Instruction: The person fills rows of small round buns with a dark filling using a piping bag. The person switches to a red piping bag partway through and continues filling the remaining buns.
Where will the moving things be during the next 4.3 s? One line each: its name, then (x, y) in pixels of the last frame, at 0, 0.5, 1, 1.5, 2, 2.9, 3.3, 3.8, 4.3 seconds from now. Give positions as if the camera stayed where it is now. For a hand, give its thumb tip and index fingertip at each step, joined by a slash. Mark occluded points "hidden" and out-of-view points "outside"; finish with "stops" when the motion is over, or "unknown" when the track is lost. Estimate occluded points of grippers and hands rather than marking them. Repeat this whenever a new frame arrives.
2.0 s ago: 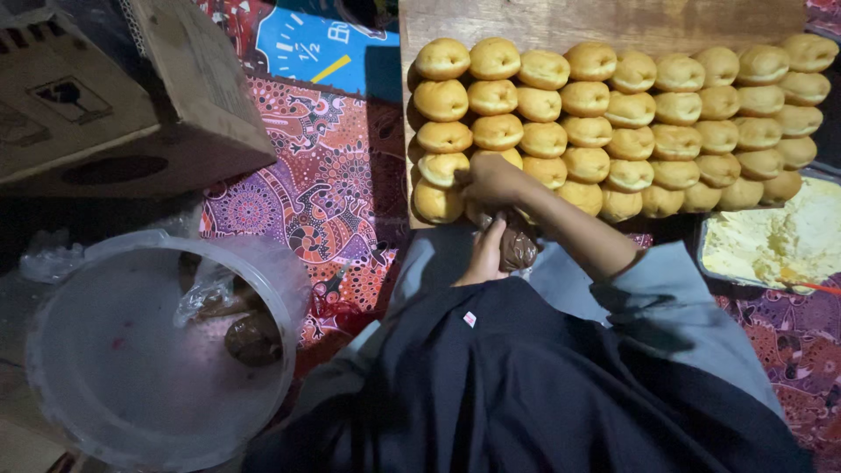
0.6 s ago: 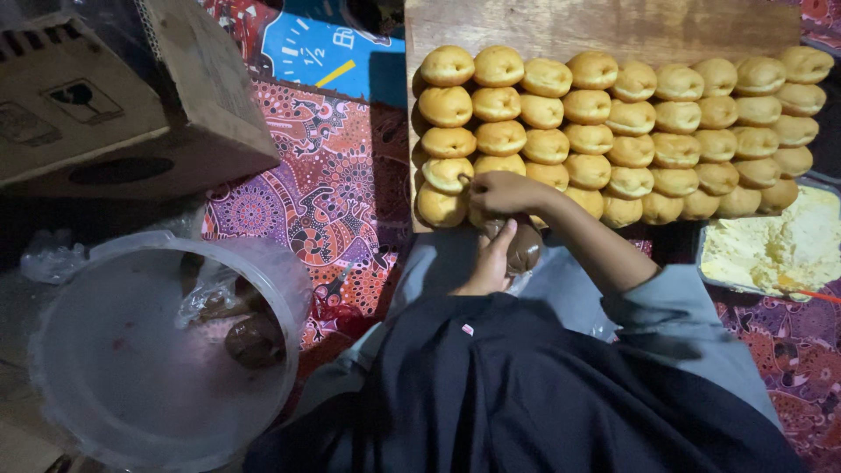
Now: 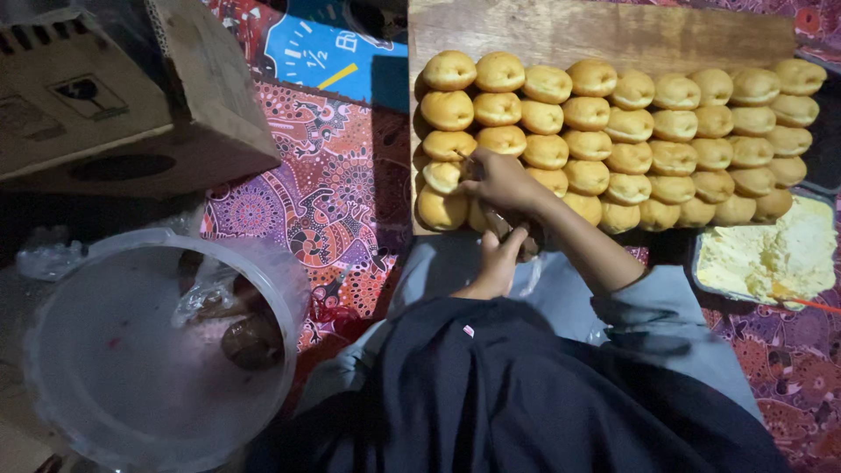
piping bag of chocolate filling: (506, 221) (509, 213) (507, 206) (508, 207) (509, 200) (503, 180) (501, 179) (501, 171) (509, 147)
left hand: (523, 231)/(520, 218) (523, 226)/(524, 215) (517, 211)/(520, 204) (521, 216)/(523, 216) (533, 217)/(535, 223) (520, 190)/(530, 186) (514, 195)/(517, 180) (516, 200)/(504, 173) (526, 167)/(523, 161)
right hand: (460, 188)/(470, 165) (462, 183)/(464, 168) (455, 168)/(460, 168) (462, 166)/(471, 167) (474, 170)/(479, 147) (455, 130)/(466, 135) (461, 119)/(473, 135) (472, 137)/(483, 121) (467, 109)/(473, 105)

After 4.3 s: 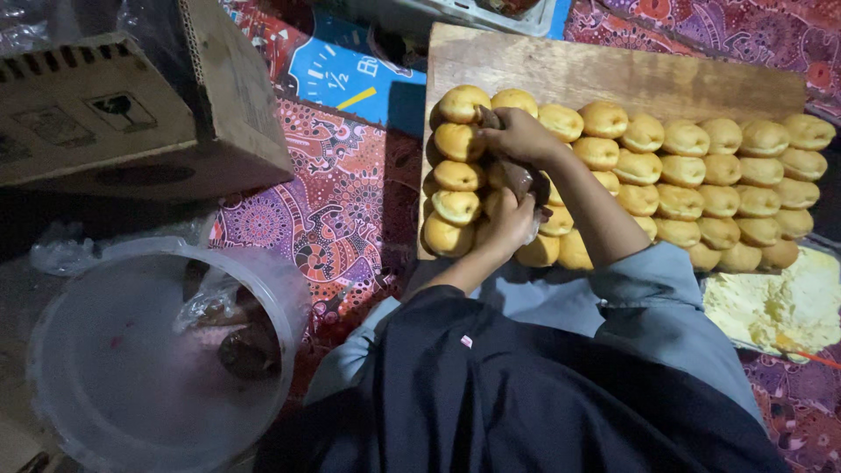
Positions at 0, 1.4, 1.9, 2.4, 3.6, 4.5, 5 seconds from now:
piping bag of chocolate filling: (518, 175) (513, 177) (537, 231) (523, 309) (503, 306) (544, 287) (555, 280)
left hand: (533, 195)/(530, 189) (525, 194)/(519, 178) (538, 273)/(530, 277) (529, 339)/(526, 336) (517, 326)/(514, 308) (554, 321)/(536, 293) (564, 312)/(554, 301)
right hand: (479, 137)/(485, 132) (480, 122)/(481, 132) (528, 235)/(531, 220) (517, 287)/(528, 282) (511, 254)/(503, 253) (533, 268)/(548, 258) (539, 256)/(546, 239)

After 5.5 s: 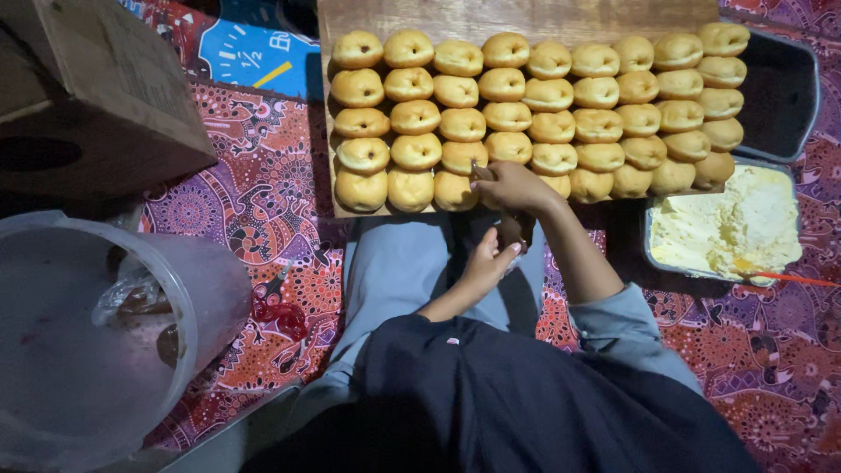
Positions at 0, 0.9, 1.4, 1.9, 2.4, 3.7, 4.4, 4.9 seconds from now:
piping bag of chocolate filling: (509, 221) (511, 220) (506, 227) (515, 199) (530, 176) (516, 176) (518, 189) (505, 192)
left hand: (518, 248)/(514, 234) (517, 248)/(518, 234) (518, 248)/(511, 250) (522, 246)/(513, 231) (425, 258)/(420, 242) (417, 252)/(420, 238) (496, 241)/(482, 210) (510, 234)/(505, 238)
right hand: (474, 189)/(485, 190) (472, 167)/(479, 175) (481, 213)/(489, 190) (495, 169)/(505, 166) (498, 153)/(488, 144) (478, 132)/(485, 146) (505, 180)/(501, 167) (484, 205)/(500, 181)

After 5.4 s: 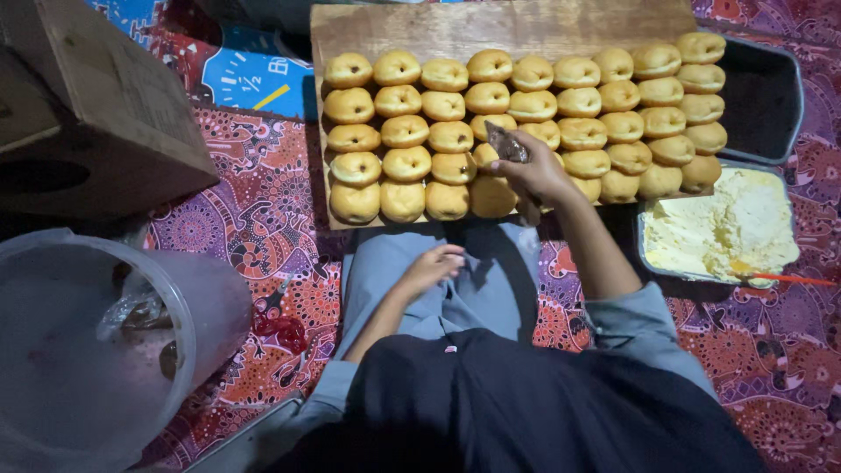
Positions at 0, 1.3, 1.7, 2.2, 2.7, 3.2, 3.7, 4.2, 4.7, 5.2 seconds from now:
piping bag of chocolate filling: (518, 166) (512, 162) (518, 154) (504, 128) (498, 130) (498, 132) (500, 131) (506, 105) (496, 110) (494, 111)
left hand: (460, 260)/(463, 253) (434, 239)/(447, 235) stops
right hand: (496, 169)/(503, 143) (487, 150)/(496, 150) (492, 144)/(498, 138) (476, 113)/(489, 114) (463, 111)/(467, 110) (471, 112)/(479, 115) (473, 110)/(475, 114) (480, 79)/(482, 92) (467, 76)/(482, 89) (471, 77)/(481, 94)

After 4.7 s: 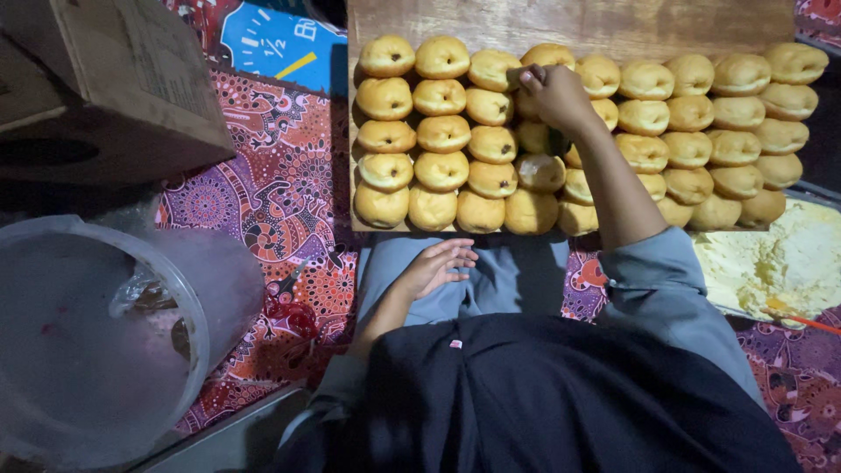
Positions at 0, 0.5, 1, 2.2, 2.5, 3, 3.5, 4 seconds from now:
piping bag of chocolate filling: (547, 116) (544, 116) (547, 116) (590, 266) (601, 286) (609, 303) (629, 308) (629, 290)
left hand: (456, 251)/(471, 244) (455, 251)/(470, 243) (456, 249)/(471, 242) (542, 304)/(543, 300) (563, 319)/(572, 309) (592, 318)/(588, 312) (584, 327)/(571, 318) (593, 334)/(573, 333)
right hand: (521, 73)/(535, 88) (525, 75)/(532, 94) (533, 76)/(522, 76) (598, 272)/(603, 240) (597, 282)/(577, 285) (631, 293)/(615, 274) (601, 304)/(646, 287) (600, 287)/(645, 255)

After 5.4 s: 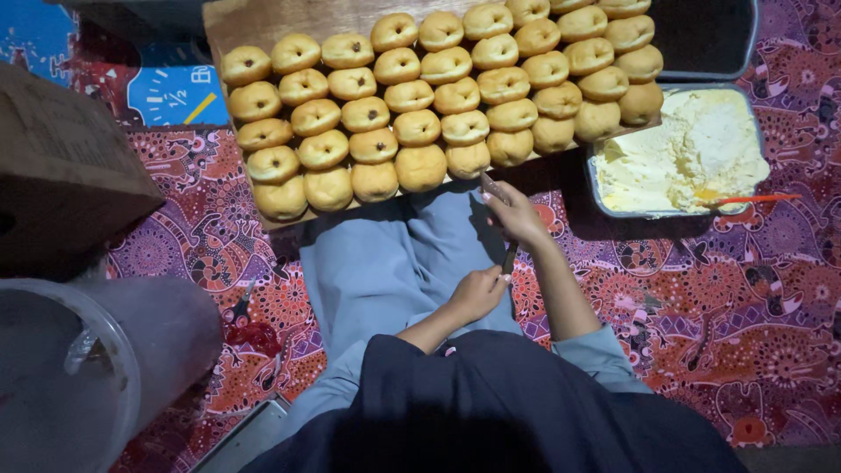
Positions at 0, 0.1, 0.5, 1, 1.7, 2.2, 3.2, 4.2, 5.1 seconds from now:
piping bag of chocolate filling: (506, 223) (505, 223) (499, 221) (499, 223) (506, 223) (521, 182) (528, 177) (524, 143) (524, 146)
left hand: (508, 276)/(499, 281) (508, 276)/(501, 280) (504, 270)/(495, 274) (503, 269)/(495, 276) (505, 272)/(497, 276) (509, 277)/(506, 269) (506, 272)/(508, 266) (449, 210)/(460, 203) (438, 211)/(449, 206)
right hand: (485, 199)/(484, 196) (482, 197)/(482, 197) (476, 186)/(474, 186) (483, 183)/(482, 194) (491, 189)/(490, 198) (490, 148)/(502, 152) (489, 146)/(504, 148) (480, 118)/(488, 118) (483, 113)/(493, 119)

